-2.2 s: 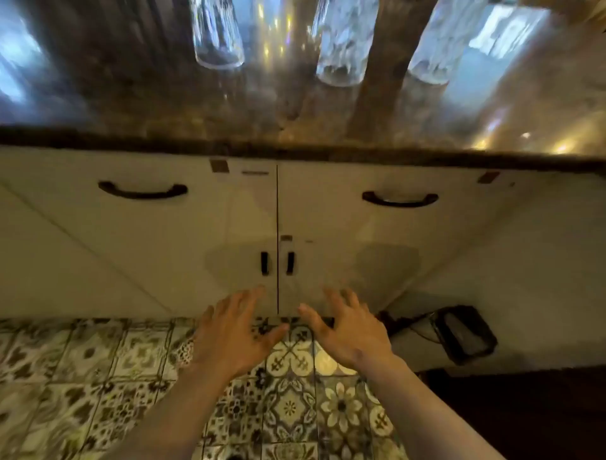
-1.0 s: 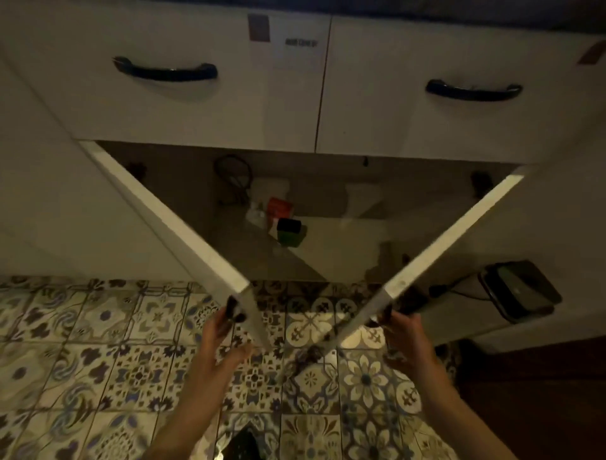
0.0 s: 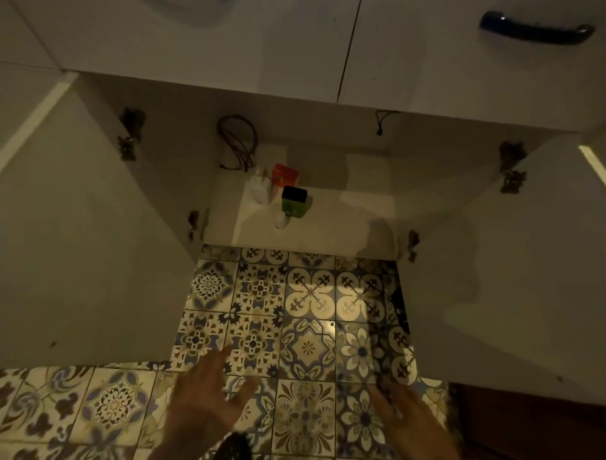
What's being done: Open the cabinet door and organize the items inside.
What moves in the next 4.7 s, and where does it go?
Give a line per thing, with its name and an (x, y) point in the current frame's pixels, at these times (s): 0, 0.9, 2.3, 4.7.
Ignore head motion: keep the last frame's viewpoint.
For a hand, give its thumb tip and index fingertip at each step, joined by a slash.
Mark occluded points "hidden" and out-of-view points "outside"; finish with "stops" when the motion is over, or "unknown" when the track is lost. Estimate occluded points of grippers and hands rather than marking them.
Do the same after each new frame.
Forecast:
white pump bottle: (260, 187) (260, 187) (231, 166) (227, 165)
green tin with black lid: (294, 201) (294, 201) (241, 193) (220, 184)
red box: (285, 175) (285, 175) (285, 175) (219, 202)
small white jar: (280, 220) (280, 220) (280, 220) (244, 195)

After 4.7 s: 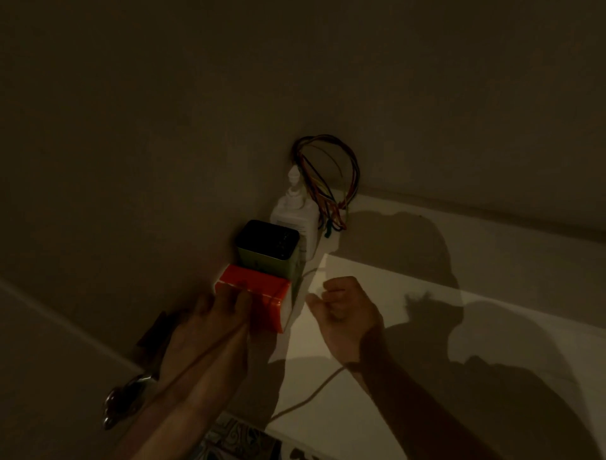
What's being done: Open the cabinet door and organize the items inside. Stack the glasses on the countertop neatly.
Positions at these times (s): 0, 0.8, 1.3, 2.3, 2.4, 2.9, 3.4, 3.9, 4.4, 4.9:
small white jar: (319, 287) (232, 326) (232, 326) (232, 326) (232, 326) hidden hidden hidden hidden hidden
left hand: (224, 363)/(231, 311) (503, 360)/(465, 283) (496, 360)/(461, 282) unknown
right hand: (305, 298)/(323, 289) (515, 336)/(537, 302) (504, 330)/(523, 293) unknown

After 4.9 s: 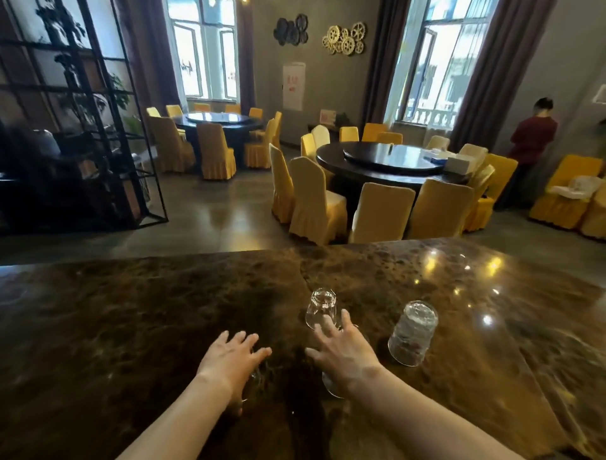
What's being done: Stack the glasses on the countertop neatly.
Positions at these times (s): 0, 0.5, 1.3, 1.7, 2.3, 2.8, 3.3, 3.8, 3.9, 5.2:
short clear tumbler: (250, 379) (259, 337) (269, 344) hidden hidden hidden (280, 344) (270, 340) (272, 342) (279, 335)
small clear glass mug: (322, 307) (322, 307) (322, 307) (328, 300) (332, 273) (349, 288) (352, 281) (340, 290) (336, 289) (268, 302)
tall textured glass: (333, 377) (331, 337) (350, 335) (348, 334) (348, 334) (348, 334) (348, 334) (348, 334) (348, 334) (353, 337)
tall textured glass: (413, 333) (413, 333) (413, 333) (403, 345) (399, 299) (413, 348) (414, 356) (414, 356) (414, 356) (419, 342)
left hand: (242, 402)/(270, 339) (280, 359)/(257, 319) (292, 367)/(256, 326) (330, 307)/(349, 270) (342, 282)/(324, 261) (356, 301)/(343, 268) (332, 287)/(315, 258) (280, 364)/(282, 313) (281, 364)/(283, 317) (369, 341)/(369, 291)
right hand: (328, 372)/(308, 340) (336, 359)/(334, 318) (335, 364)/(347, 309) (407, 329)/(381, 301) (406, 311)/(418, 286) (406, 350)/(419, 316) (438, 265)/(440, 247) (341, 303)/(328, 271) (337, 303)/(323, 271) (425, 341)/(397, 295)

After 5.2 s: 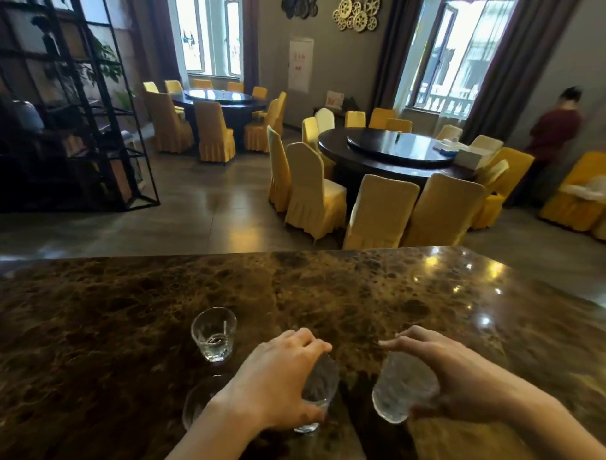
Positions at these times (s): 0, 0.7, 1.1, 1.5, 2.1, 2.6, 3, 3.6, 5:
short clear tumbler: (203, 403) (203, 403) (203, 403) (203, 403) (203, 403) (199, 415) (201, 428) outside outside
small clear glass mug: (214, 334) (214, 334) (214, 334) (214, 334) (214, 334) (218, 339) (211, 342) outside outside
tall textured glass: (315, 391) (296, 402) (300, 389) (301, 386) (295, 379) stops
tall textured glass: (403, 387) (285, 315) (277, 312) stops
left hand: (330, 409)/(339, 335) (305, 422)/(309, 350) (309, 404)/(310, 335) (315, 401)/(313, 327) (200, 340)/(195, 292) (217, 350)/(244, 308) (213, 354)/(236, 313) outside outside
right hand: (405, 417)/(374, 343) (283, 325)/(267, 282) (274, 323)/(258, 282) (274, 323)/(260, 278) (199, 429)/(183, 369) (193, 417)/(173, 384) (201, 445)/(181, 391) outside outside

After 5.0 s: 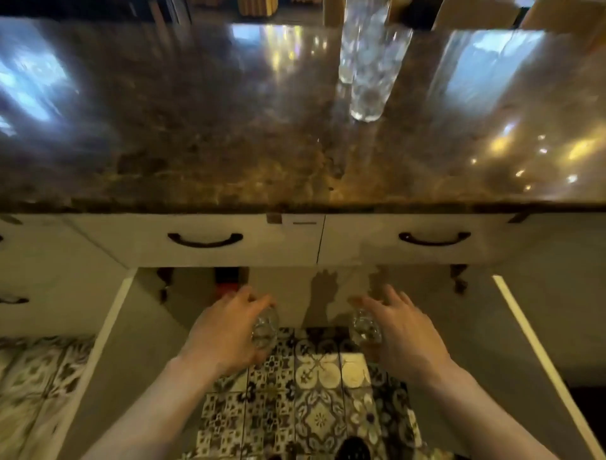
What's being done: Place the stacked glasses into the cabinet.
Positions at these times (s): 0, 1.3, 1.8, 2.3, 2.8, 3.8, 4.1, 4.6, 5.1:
short clear tumbler: (365, 327) hidden hidden (287, 300) stops
small clear glass mug: (264, 327) (292, 271) stops
left hand: (275, 352)/(281, 299) (293, 282)/(292, 264) (294, 282)/(292, 264) (297, 276)/(289, 256) (296, 291)/(285, 273) (334, 352)/(307, 307) (422, 327)/(343, 221) unknown

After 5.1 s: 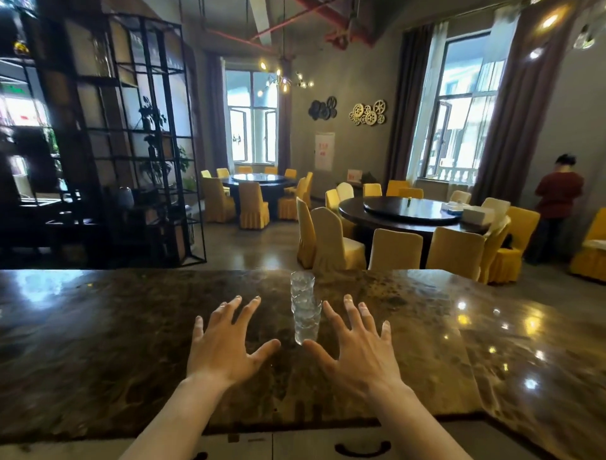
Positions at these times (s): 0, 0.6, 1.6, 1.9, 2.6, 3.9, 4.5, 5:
tall textured glass: (306, 322) (306, 322) (315, 329) (322, 340) (337, 425) outside outside outside
tall textured glass: (302, 287) (302, 287) (270, 300) (241, 324) outside outside outside outside
left hand: (277, 337)/(256, 293) (298, 296)/(302, 264) (277, 309)/(283, 278) (252, 333)/(253, 294) outside/(195, 399) outside outside outside
right hand: (307, 339)/(326, 297) (290, 322)/(295, 281) (311, 330)/(301, 296) (315, 339)/(305, 303) (319, 439)/(316, 368) outside outside outside

